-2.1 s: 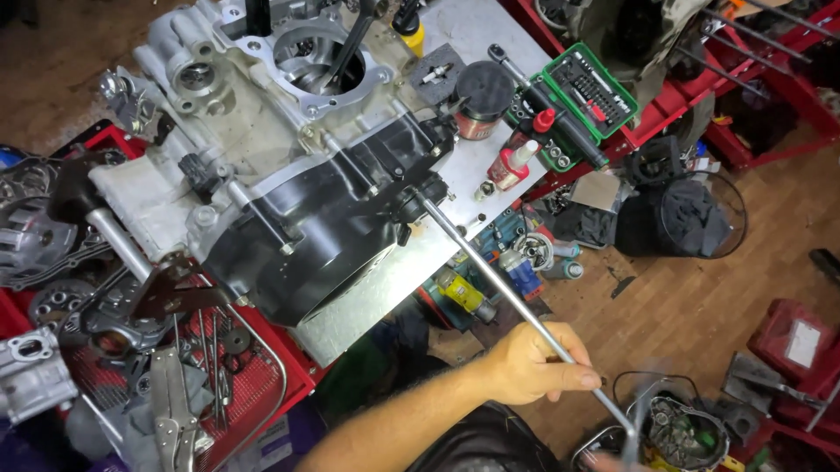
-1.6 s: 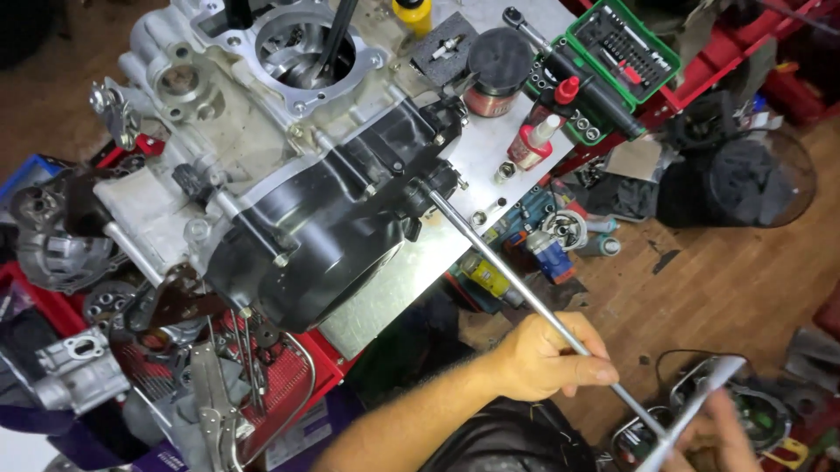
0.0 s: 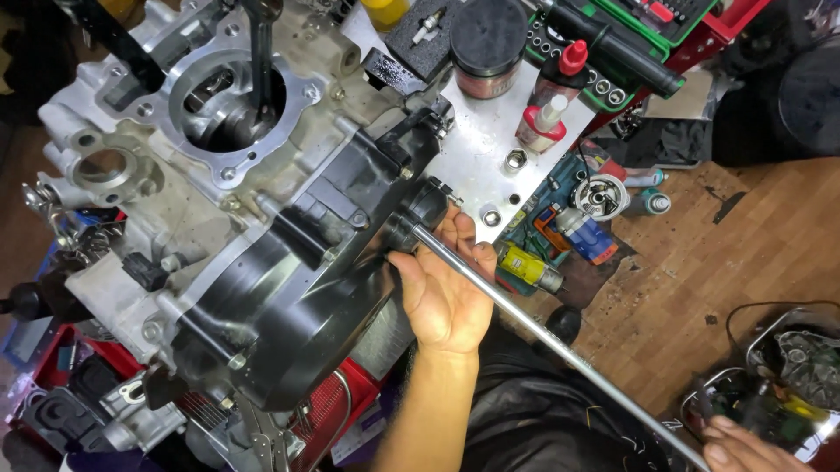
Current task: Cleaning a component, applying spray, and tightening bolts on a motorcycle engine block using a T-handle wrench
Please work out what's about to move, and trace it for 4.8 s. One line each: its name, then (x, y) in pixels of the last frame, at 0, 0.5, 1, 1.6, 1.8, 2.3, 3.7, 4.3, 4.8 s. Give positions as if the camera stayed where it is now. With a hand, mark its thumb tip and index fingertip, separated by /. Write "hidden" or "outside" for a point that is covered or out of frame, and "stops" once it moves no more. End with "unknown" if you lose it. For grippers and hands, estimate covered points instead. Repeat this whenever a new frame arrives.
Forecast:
steel T-handle wrench: (558, 345) (545, 346) (555, 342) (561, 342) (562, 341) (565, 309) (564, 338) (550, 327) (547, 325)
left hand: (397, 258)/(432, 209) (389, 257)/(426, 212) (389, 250)/(433, 205) (476, 278)/(476, 240) (478, 280)/(481, 244) (677, 407)/(677, 399) (644, 412)/(627, 400) (635, 399)/(620, 392) (578, 364)/(572, 356)
right hand: (709, 462)/(700, 441) (743, 439)/(709, 420) outside/(697, 445) (674, 441)/(669, 422) (666, 438)/(682, 423) (749, 431)/(733, 413) (677, 443)/(657, 432) (704, 409)/(652, 450) (673, 420)/(631, 426)

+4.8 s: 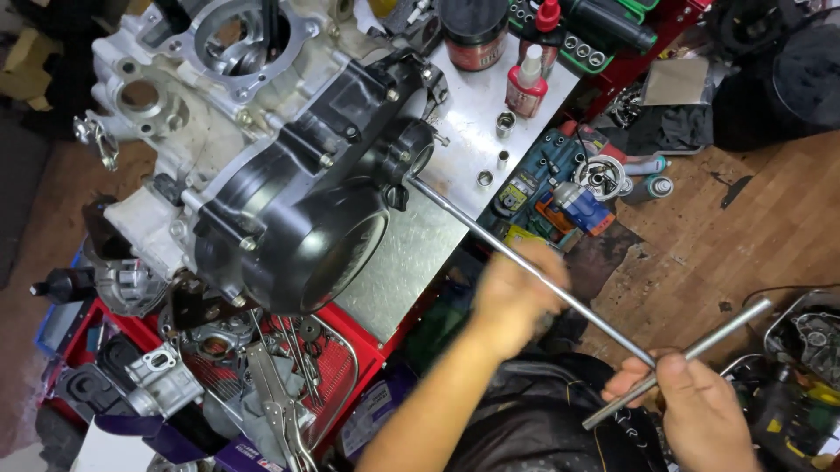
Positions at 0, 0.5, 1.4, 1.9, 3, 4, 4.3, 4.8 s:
steel T-handle wrench: (541, 277) (532, 274) (528, 276) (565, 255) (570, 237) (563, 229) stops
left hand: (560, 284)/(555, 279) (397, 187)/(427, 155) (415, 185)/(449, 146) (508, 196)/(528, 197) (674, 297)/(656, 292) (650, 275)/(640, 270) (645, 274)/(633, 267) (643, 272)/(633, 263)
right hand: (663, 353)/(624, 366) (660, 371)/(688, 324) (641, 356)/(613, 364) (673, 357)/(665, 342) (705, 405)/(659, 358) (720, 364)/(689, 290) (713, 396)/(670, 349) (700, 401)/(688, 410)

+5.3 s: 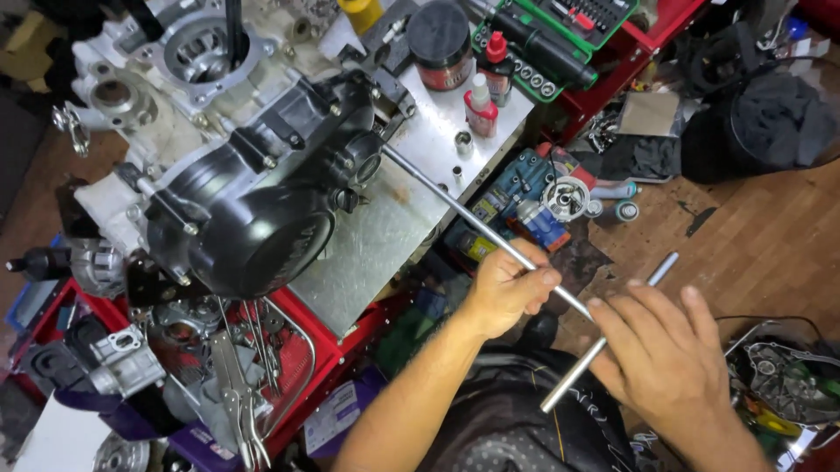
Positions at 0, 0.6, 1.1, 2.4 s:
steel T-handle wrench: (495, 239) (491, 238) (471, 266) (459, 251)
left hand: (555, 276)/(544, 272) (547, 279)/(547, 277) (528, 307)/(527, 308) (522, 288)/(524, 292)
right hand: (581, 337)/(595, 305) (585, 326)/(569, 343) (564, 372)/(579, 365) (549, 352)/(553, 321)

